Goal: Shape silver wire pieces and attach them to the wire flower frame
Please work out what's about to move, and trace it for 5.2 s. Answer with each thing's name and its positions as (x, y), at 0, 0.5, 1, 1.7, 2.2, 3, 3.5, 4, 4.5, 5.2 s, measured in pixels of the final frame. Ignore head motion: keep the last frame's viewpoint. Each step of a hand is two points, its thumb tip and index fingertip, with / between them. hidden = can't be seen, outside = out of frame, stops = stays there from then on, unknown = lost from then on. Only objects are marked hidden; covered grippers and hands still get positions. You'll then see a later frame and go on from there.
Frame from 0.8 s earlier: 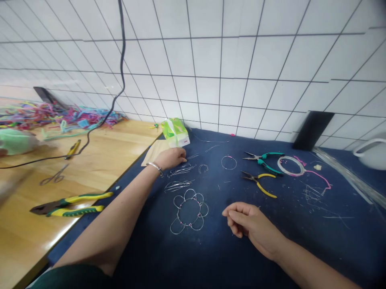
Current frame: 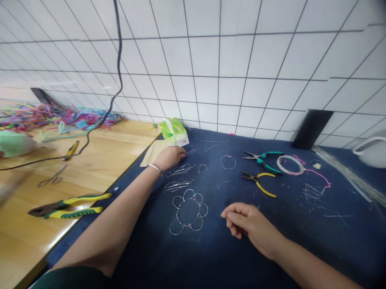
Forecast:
thin silver wire piece: (188, 153) (188, 153) (225, 178) (239, 193) (255, 217) (238, 190) (253, 227) (254, 235) (187, 164) (187, 157)
left hand: (184, 154)/(185, 156) (185, 154)/(185, 155) (215, 173)/(216, 177) (226, 195)/(229, 199) (263, 227)/(255, 229) (240, 192)/(239, 195) (242, 214)/(250, 214) (243, 223)/(246, 219) (182, 163)/(180, 165) (184, 157)/(183, 158)
right hand: (229, 215)/(224, 218) (228, 216)/(224, 219) (250, 194)/(248, 195) (255, 195)/(249, 195) (257, 197)/(252, 200) (241, 200)/(239, 206) (242, 207)/(244, 214) (239, 208)/(245, 217) (231, 211)/(226, 212) (231, 213)/(225, 213)

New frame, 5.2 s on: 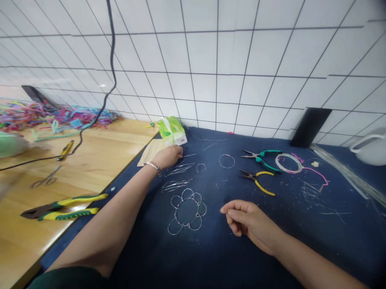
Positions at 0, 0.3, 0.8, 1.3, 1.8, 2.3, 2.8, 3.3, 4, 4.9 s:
thin silver wire piece: hidden (185, 151) (234, 188) (238, 190) (253, 218) (236, 190) (252, 231) (251, 233) (183, 158) hidden
left hand: (182, 156)/(181, 157) (182, 152)/(183, 153) (222, 184)/(226, 187) (224, 189)/(225, 193) (260, 223)/(256, 227) (237, 190)/(238, 194) (242, 218)/(251, 217) (239, 228)/(250, 227) (180, 158)/(179, 159) (218, 179)/(217, 182)
right hand: (229, 212)/(224, 213) (229, 212)/(223, 213) (245, 193)/(249, 195) (251, 194)/(246, 195) (257, 199)/(253, 205) (241, 200)/(237, 208) (239, 207)/(241, 216) (237, 207)/(239, 216) (231, 207)/(226, 209) (247, 191)/(243, 185)

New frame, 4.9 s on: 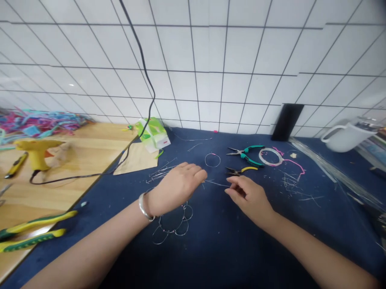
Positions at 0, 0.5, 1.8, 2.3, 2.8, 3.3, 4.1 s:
thin silver wire piece: (213, 183) (219, 189) (227, 203) (214, 183) (222, 193) (231, 226) (165, 162)
left hand: (201, 180)/(201, 183) (199, 188)/(204, 193) (233, 210)/(230, 214) (219, 184)/(219, 187) (217, 191)/(223, 192) (222, 214)/(231, 212) (161, 162)/(160, 166)
right hand: (230, 189)/(226, 182) (234, 194)/(228, 193) (232, 187)/(225, 185) (220, 194)/(218, 200) (223, 198)/(226, 204) (227, 201)/(227, 203) (215, 196)/(210, 202)

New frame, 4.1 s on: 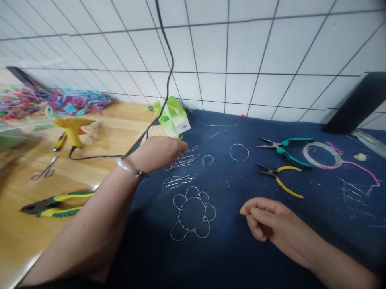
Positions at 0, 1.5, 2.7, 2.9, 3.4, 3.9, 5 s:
silver wire flower frame: (193, 214) (193, 214) (193, 214) (193, 214) (203, 220) (226, 212) (223, 216)
left hand: (182, 152)/(180, 157) (178, 184)/(176, 186) (177, 186)/(176, 187) (175, 194)/(172, 196) (193, 198)/(192, 200) (197, 191)/(200, 190) (180, 185)/(180, 188)
right hand: (251, 209)/(243, 214) (247, 218)/(241, 222) (240, 222)/(234, 225) (226, 224)/(222, 223) (216, 210)/(214, 205) (240, 202)/(237, 200) (240, 206)/(236, 197)

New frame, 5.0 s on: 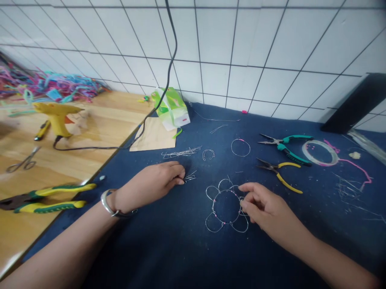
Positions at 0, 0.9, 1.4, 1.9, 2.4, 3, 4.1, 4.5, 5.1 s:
thin silver wire piece: (186, 177) (189, 175) (191, 196) (205, 195) (241, 204) (229, 213) (235, 203) (238, 205) (241, 206)
left hand: (181, 179)/(181, 183) (186, 177)/(187, 178) (200, 189)/(200, 194) (210, 187)/(207, 192) (254, 195)/(250, 199) (235, 191)/(230, 196) (228, 191)/(228, 196) (227, 194)/(228, 199) (231, 196)/(234, 200)
right hand: (244, 201)/(240, 191) (248, 201)/(243, 189) (246, 202)/(241, 191) (253, 199)/(246, 190) (248, 218)/(241, 221) (247, 227)/(242, 235) (253, 208)/(246, 208) (256, 205)/(250, 210) (255, 206)/(250, 212)

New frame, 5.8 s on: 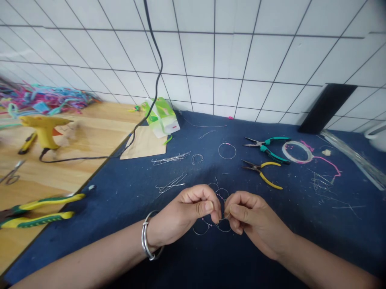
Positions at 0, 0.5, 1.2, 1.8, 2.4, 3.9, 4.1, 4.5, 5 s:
silver wire flower frame: (212, 212) (212, 212) (211, 208) (219, 191) (215, 197) (223, 210) stops
thin silver wire piece: (221, 219) (222, 222) (227, 213) (222, 200) (227, 200) (225, 209) (225, 209) (222, 213) (223, 213)
left hand: (216, 203)/(216, 212) (216, 206)/(215, 214) (197, 207)/(185, 212) (209, 197)/(210, 200) (206, 191)/(210, 191) (214, 212)/(218, 202) stops
right hand: (230, 205)/(232, 214) (229, 210)/(234, 219) (232, 191)/(233, 201) (231, 192)/(231, 203) (237, 194)/(237, 203) (235, 200)/(235, 209) (234, 200)/(236, 209) (231, 202)/(234, 213) (232, 200)/(235, 213)

